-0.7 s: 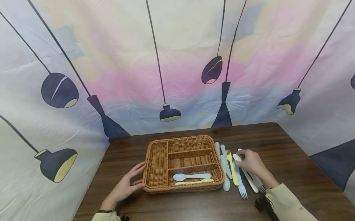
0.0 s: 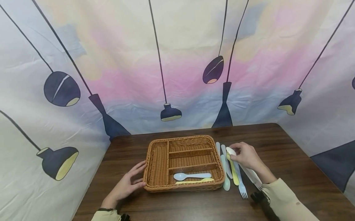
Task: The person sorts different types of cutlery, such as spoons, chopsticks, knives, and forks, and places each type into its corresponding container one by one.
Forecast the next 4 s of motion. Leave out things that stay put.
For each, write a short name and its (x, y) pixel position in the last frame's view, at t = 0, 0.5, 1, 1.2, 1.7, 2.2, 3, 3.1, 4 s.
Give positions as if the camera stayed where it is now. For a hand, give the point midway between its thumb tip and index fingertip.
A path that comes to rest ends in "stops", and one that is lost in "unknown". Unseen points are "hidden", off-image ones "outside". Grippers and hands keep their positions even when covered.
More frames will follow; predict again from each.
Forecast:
white plastic spoon: (244, 167) (234, 159) (222, 152) (218, 151) (209, 151) (201, 152) (188, 158) (188, 159) (190, 178)
right hand: (227, 152) (219, 148) (208, 146) (204, 145) (195, 146) (187, 148) (176, 157) (175, 158) (172, 166)

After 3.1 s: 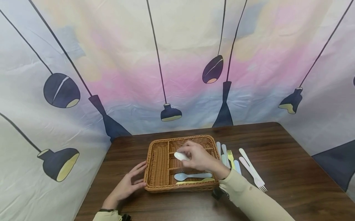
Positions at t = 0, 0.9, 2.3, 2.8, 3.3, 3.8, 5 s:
white plastic spoon: (188, 160) (191, 178) stops
right hand: (176, 158) (172, 166) (184, 156) (196, 151) (206, 149) (212, 149) (222, 155)

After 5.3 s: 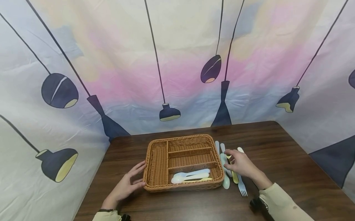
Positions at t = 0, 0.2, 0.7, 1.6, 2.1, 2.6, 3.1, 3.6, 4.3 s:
pale green plastic spoon: (225, 171) (225, 171) (224, 171) (226, 170) (228, 168) (232, 163) (233, 161) (234, 158) (233, 154)
right hand: (220, 160) (220, 161) (219, 164) (219, 166) (223, 166) (227, 161) (227, 159) (227, 155) (225, 150)

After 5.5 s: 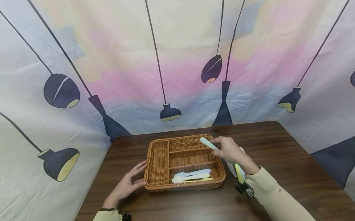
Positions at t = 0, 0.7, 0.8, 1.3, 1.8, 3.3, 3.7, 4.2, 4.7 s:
pale green plastic spoon: (216, 149) (202, 152) (201, 153) (197, 154) (193, 158) (191, 177) stops
right hand: (208, 147) (193, 151) (192, 152) (187, 154) (184, 158) (189, 155) (195, 150) (204, 146) (212, 143)

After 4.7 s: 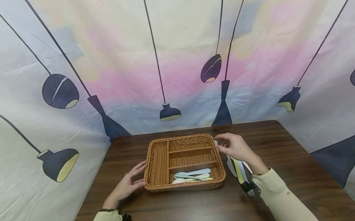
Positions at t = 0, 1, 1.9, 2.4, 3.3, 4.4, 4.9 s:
right hand: (212, 143) (226, 143) (240, 151) (242, 157) (245, 159) (247, 160) (244, 155)

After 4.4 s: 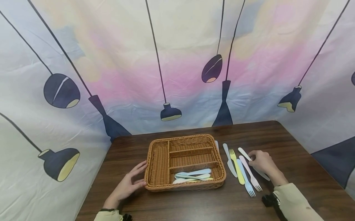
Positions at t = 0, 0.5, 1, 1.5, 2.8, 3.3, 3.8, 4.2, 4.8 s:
white plastic knife: (253, 163) (251, 158) (245, 152) (236, 145) (208, 143) (198, 145) (191, 160) stops
right hand: (247, 160) (244, 156) (239, 149) (229, 143) (200, 142) (190, 145) (183, 149) (190, 145) (208, 141)

